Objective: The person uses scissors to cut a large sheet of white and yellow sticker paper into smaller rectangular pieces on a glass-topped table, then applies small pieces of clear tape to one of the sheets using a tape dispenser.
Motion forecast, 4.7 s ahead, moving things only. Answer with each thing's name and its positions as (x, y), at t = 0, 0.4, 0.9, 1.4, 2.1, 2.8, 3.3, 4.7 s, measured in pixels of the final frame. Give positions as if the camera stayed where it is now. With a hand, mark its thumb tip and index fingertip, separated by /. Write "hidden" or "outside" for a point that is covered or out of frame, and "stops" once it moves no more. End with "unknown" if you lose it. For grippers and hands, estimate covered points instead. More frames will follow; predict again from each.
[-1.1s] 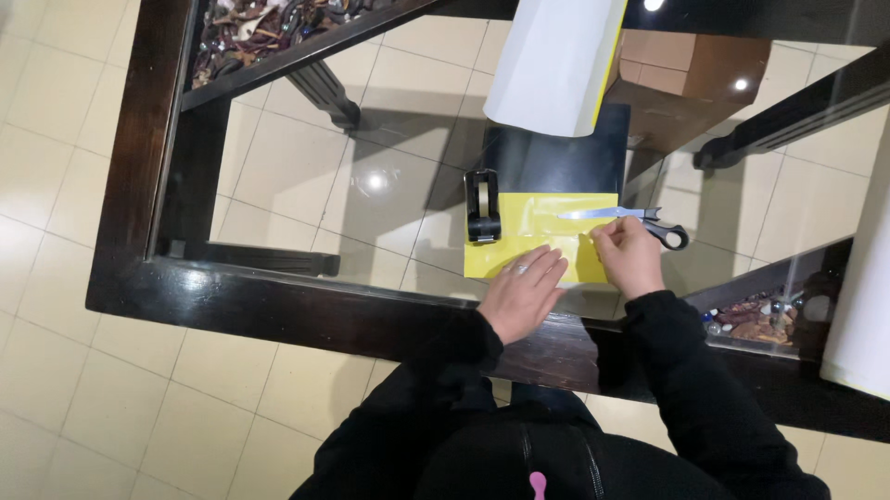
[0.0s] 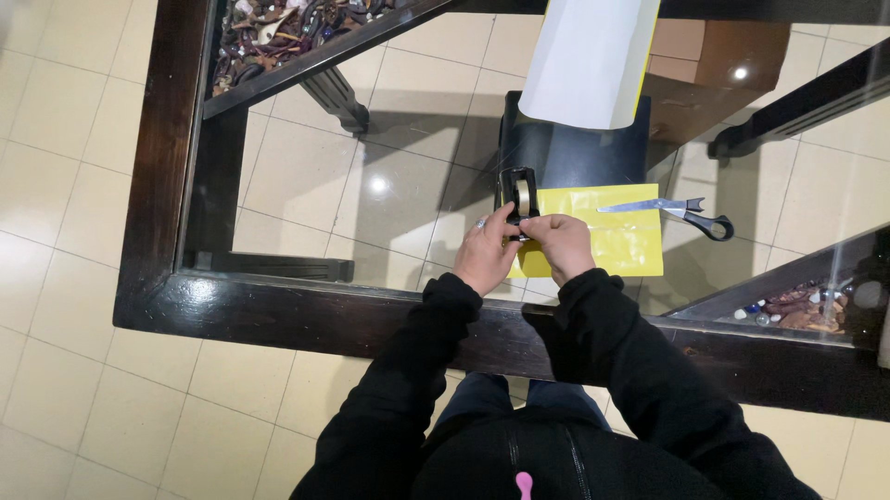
black tape dispenser: (519, 201) (520, 199) (519, 204) (519, 204) (501, 173) stops
small piece of clear tape: hidden hidden (525, 245) (550, 241) (565, 210) (588, 208) (562, 229) (524, 229)
left hand: (517, 248)/(513, 204) (514, 246)/(519, 205) (518, 246)/(524, 209) (519, 245)/(521, 207) (502, 216)/(504, 187) (529, 263)/(532, 241) (522, 261)/(511, 221) (524, 263)/(507, 217)
right hand: (519, 223)/(525, 224) (522, 235)/(528, 236) (529, 251)/(531, 255) (557, 241)/(558, 241) (583, 211)/(581, 210) (611, 198)/(608, 196) (561, 232)/(563, 239) (528, 231)/(540, 233)

